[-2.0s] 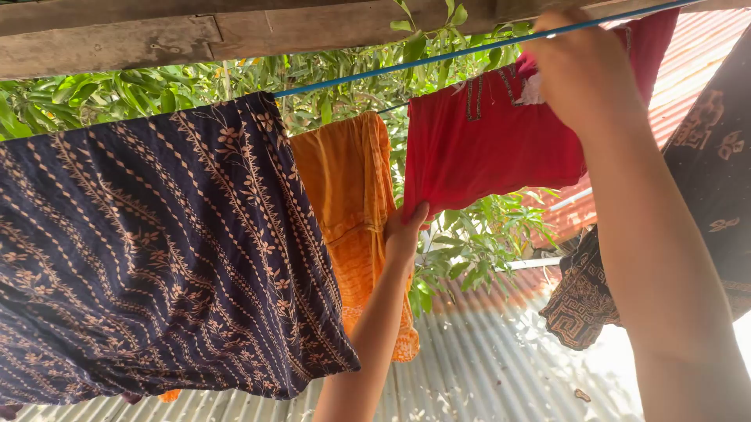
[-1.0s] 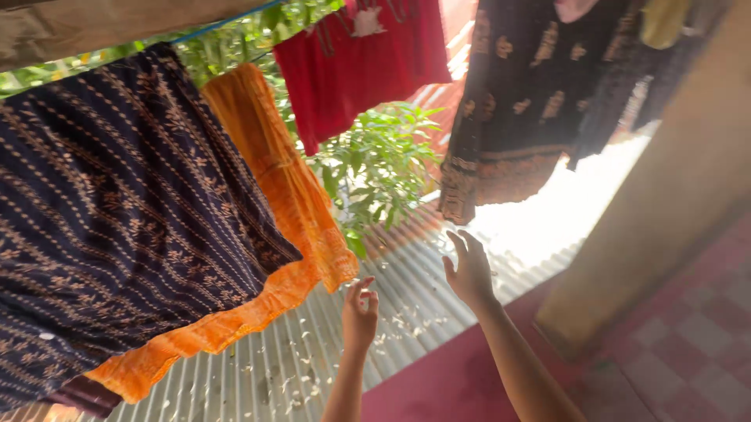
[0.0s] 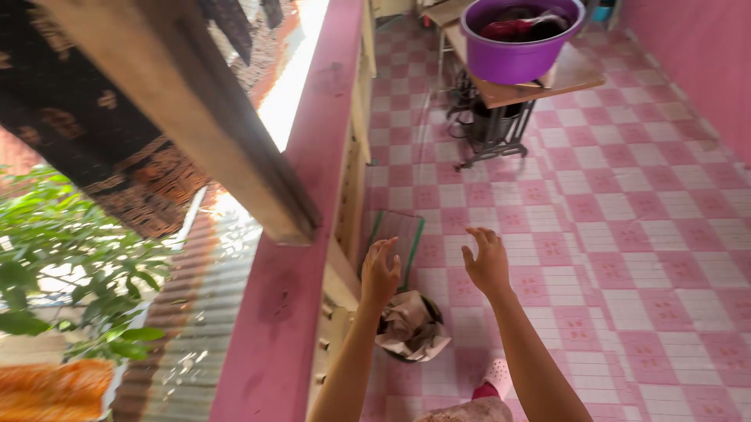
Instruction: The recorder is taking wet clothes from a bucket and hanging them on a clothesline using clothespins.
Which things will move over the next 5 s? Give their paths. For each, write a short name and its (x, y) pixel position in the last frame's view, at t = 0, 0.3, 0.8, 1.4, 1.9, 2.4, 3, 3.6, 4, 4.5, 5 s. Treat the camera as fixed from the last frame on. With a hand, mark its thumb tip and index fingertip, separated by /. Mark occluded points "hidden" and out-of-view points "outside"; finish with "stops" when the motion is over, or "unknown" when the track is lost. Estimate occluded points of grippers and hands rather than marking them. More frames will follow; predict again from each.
pink cartoon T-shirt: hidden hidden hidden hidden (525, 52) (525, 52) (525, 52) (525, 52) (525, 52) (514, 59) outside
dark patterned shorts: hidden (545, 29) (545, 29) (545, 29) (545, 29) (530, 26) outside outside outside outside outside
left hand: (397, 258)/(394, 239) (475, 213)/(481, 182) (536, 158)/(530, 139) (507, 75)/(505, 63) (510, 20)/(508, 18) (517, 44)/(507, 31) outside outside outside (498, 60)/(496, 60) (517, 20)/(514, 11)
right hand: (463, 248)/(468, 228) (545, 209)/(550, 189) (589, 148)/(594, 128) (555, 70)/(566, 49) (559, 25)/(563, 12) (539, 36)/(530, 20) (545, 1)/outside outside outside (520, 53)/(525, 48) outside

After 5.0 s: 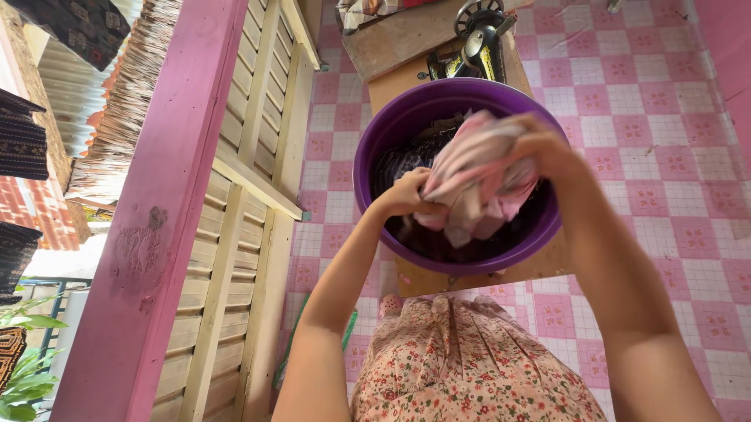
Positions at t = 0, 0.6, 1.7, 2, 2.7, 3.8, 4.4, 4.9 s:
pink cartoon T-shirt: (479, 178) (460, 163) (457, 189) (453, 166) (441, 203) (143, 392) outside outside
left hand: (443, 214)/(446, 181) (381, 127)/(385, 93) (372, 201)/(375, 192) (326, 138)/(340, 145) (334, 226)/(335, 217) outside outside outside
right hand: (518, 154)/(494, 132) (514, 113)/(540, 80) (547, 171)/(532, 147) (579, 104)/(577, 94) (514, 161)/(504, 159) (123, 231)/(110, 236) outside outside

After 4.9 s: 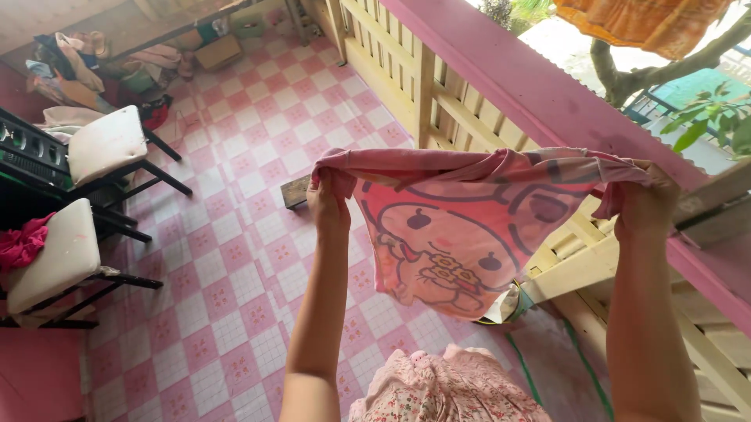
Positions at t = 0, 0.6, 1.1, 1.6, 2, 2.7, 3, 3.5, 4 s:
pink cartoon T-shirt: (458, 229) (421, 63) outside outside outside outside outside outside outside
left hand: (321, 166)/(330, 157) (299, 26)/(308, 35) outside outside outside outside outside outside outside
right hand: (619, 170)/(619, 169) (550, 6)/(544, 2) outside outside outside outside outside outside outside

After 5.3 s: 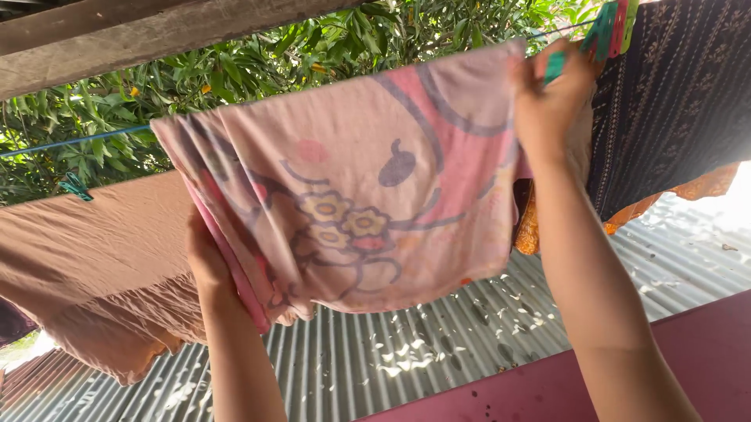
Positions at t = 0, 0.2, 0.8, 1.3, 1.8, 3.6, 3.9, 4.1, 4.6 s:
pink cartoon T-shirt: (358, 193) (394, 191) (397, 184) (394, 212) (407, 186) (439, 171) (439, 171) (426, 151) (369, 177)
navy patterned button shirt: (675, 105) (675, 105) (675, 105) (675, 105) (675, 105) outside (696, 91) stops
teal clothespin: (554, 67) (627, 8) (459, 51) (413, 92) (409, 64) stops
teal clothespin: (603, 30) (603, 30) (603, 30) (603, 30) (604, 47) hidden hidden hidden hidden
left hand: (195, 201)/(228, 182) (279, 210)/(278, 205) (293, 155)/(260, 145) (295, 176)/(293, 183) (291, 201)/(295, 208) (610, 117)/(597, 111) (571, 141)/(535, 127) (502, 181)/(501, 187) (454, 194)/(431, 201)
right hand: (509, 66)/(541, 73) (595, 24)/(608, 21) (456, 62)/(455, 37) (423, 102)/(401, 73) (621, 53)/(604, 54) unknown

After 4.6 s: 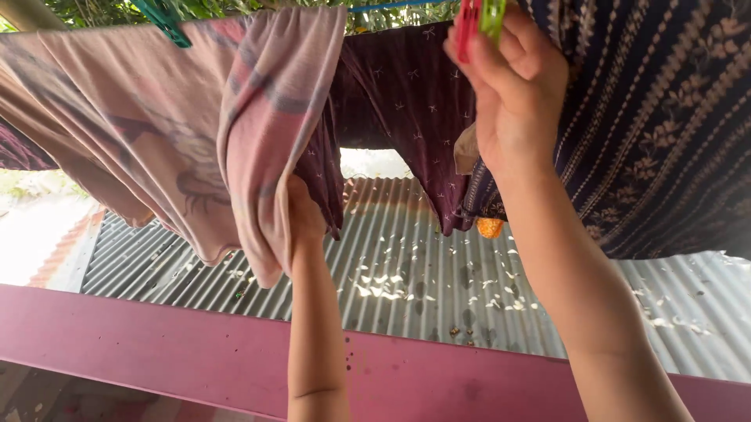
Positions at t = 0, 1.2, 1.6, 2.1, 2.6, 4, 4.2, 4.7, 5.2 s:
pink cartoon T-shirt: (188, 135) (208, 129) (228, 134) (355, 187) stops
navy patterned button shirt: (651, 129) (651, 129) (651, 129) outside outside outside outside outside outside
red clothespin: (466, 29) (466, 29) (440, 40) outside outside outside outside outside outside
left hand: (291, 173)/(295, 170) (313, 96)/(314, 75) (381, 120)/(385, 90) (542, 179)/(494, 116) (614, 122)/(588, 120) outside outside (725, 38)/(727, 2) (604, 17)/(610, 5)
right hand: (485, 39)/(484, 3) (410, 68)/(429, 18) (446, 65)/(449, 32) outside outside outside outside outside outside

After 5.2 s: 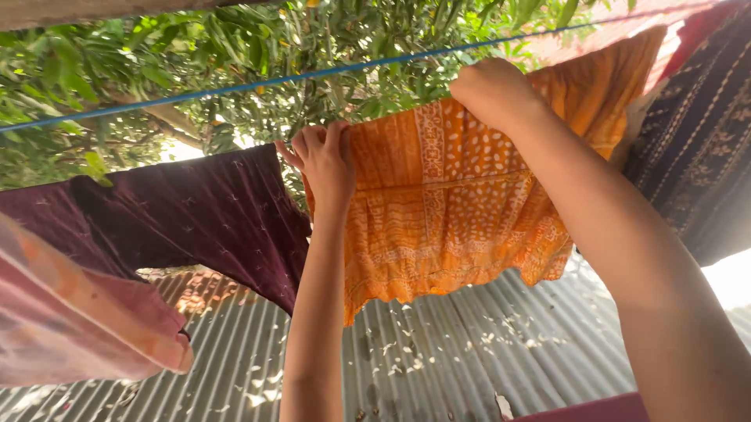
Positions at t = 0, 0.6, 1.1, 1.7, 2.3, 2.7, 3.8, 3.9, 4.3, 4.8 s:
red clothespin: (516, 114) (477, 86) hidden hidden hidden hidden hidden hidden hidden hidden
left hand: (344, 136)/(345, 127) (489, 300)/(480, 269) outside outside outside outside outside outside outside unknown
right hand: (478, 95)/(476, 95) (558, 338)/(580, 306) outside unknown

